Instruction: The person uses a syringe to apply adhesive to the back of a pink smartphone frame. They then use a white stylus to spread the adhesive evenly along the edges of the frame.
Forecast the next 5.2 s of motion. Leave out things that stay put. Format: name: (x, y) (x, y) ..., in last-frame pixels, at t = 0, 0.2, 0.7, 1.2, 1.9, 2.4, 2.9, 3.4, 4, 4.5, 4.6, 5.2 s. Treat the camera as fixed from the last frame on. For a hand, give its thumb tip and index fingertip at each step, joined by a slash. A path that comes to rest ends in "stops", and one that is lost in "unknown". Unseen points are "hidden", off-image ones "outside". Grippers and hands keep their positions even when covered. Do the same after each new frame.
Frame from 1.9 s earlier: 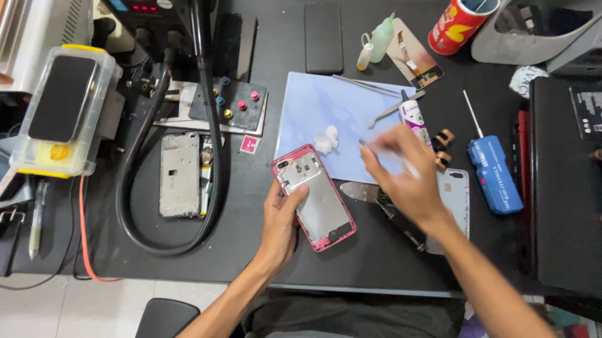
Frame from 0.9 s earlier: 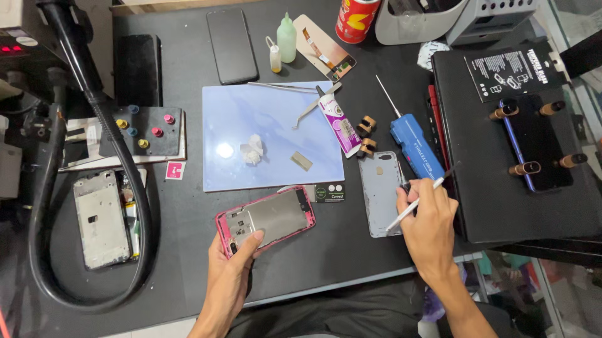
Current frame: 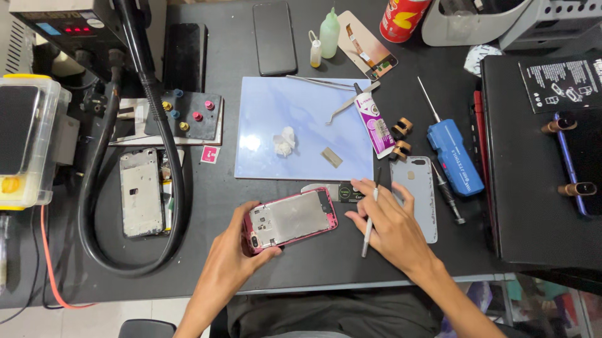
silver-white stylus-like craft knife: (371, 218) (370, 220) (381, 214) (378, 167) (370, 253) (366, 254) (368, 255) (365, 254) stops
metal pry blade with black label: (336, 192) (336, 192) (351, 208) (347, 153) (342, 150) stops
left hand: (279, 251)/(257, 203) (268, 245)/(245, 200) (266, 250)/(245, 204) (280, 242)/(254, 194) (329, 227)/(312, 185) stops
right hand: (351, 219)/(358, 187) (350, 221)/(357, 193) (362, 228)/(374, 208) (352, 174)/(367, 158) (351, 244)/(356, 233) (348, 238)/(355, 232) (348, 241)/(351, 232) (347, 240)/(353, 233) (346, 239)/(355, 234) (345, 236)/(353, 232) stops

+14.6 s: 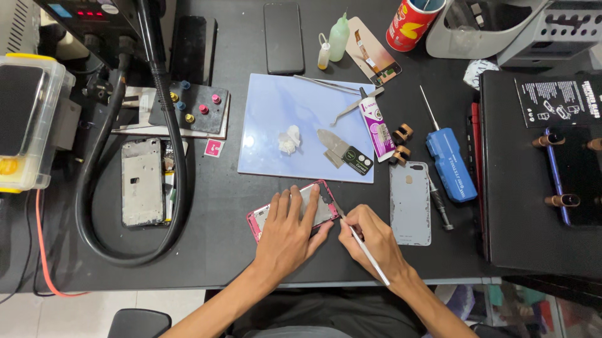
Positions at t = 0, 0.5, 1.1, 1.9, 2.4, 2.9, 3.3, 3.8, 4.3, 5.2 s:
silver-white stylus-like craft knife: (361, 243) (361, 245) (358, 243) (359, 244) (359, 241) (358, 240) (357, 235) (356, 231) stops
right hand: (343, 226)/(350, 222) (341, 228)/(349, 225) (340, 226)/(348, 222) (340, 226)/(348, 224) (340, 224)/(347, 220) (339, 223)/(346, 219) (339, 219)/(345, 216) (336, 216)/(344, 211) (336, 216)/(344, 211) (334, 211)/(341, 210)

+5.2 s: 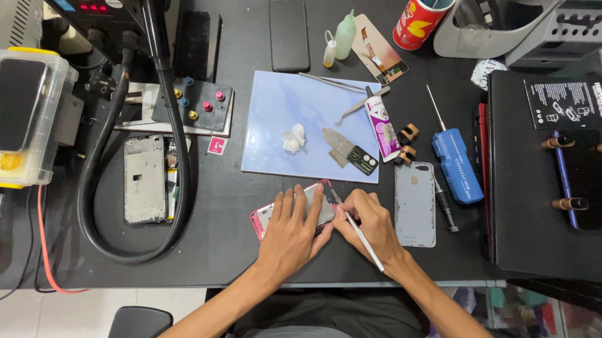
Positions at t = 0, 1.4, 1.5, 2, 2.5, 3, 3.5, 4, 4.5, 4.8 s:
silver-white stylus-like craft knife: (357, 230) (360, 226) (359, 224) (358, 223) (359, 224) (359, 223) (359, 222) (369, 227) (381, 230) (381, 230)
left hand: (329, 226)/(315, 186) (330, 225)/(315, 186) (330, 225)/(315, 186) (331, 224)/(314, 186) (331, 225)/(315, 185) (331, 224)/(314, 185) (332, 224)/(314, 185) (330, 227)/(317, 187) (328, 193)/(329, 189) (317, 181)/(330, 181)
right hand: (338, 212)/(346, 210) (337, 211)/(347, 209) (339, 209)/(348, 207) (337, 208)/(347, 206) (337, 209)/(347, 207) (337, 207)/(348, 206) (337, 207)/(347, 205) (348, 207)/(356, 206) (354, 204)/(363, 203) (354, 204)/(363, 203)

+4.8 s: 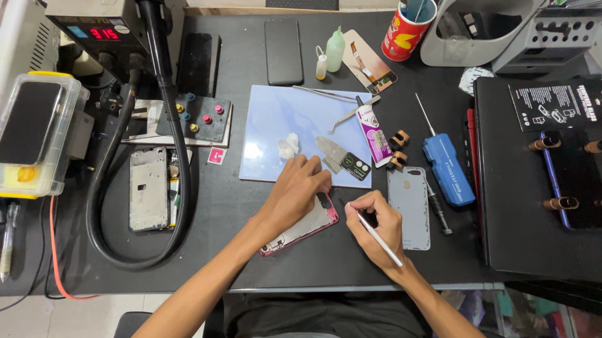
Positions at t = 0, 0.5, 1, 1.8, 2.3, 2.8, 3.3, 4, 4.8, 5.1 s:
silver-white stylus-like craft knife: (374, 234) (372, 233) (353, 239) (370, 226) (372, 232) (364, 254) stops
left hand: (312, 188)/(324, 187) (295, 169)/(295, 166) (309, 202)/(304, 203) (314, 238)/(307, 198) (288, 245)/(310, 207) (325, 245)/(288, 183) (323, 246)/(286, 183) stops
right hand: (347, 209)/(356, 208) (345, 209)/(353, 209) (328, 229)/(332, 220) (346, 215)/(348, 208) (349, 223)/(349, 217) (338, 238)/(347, 233) stops

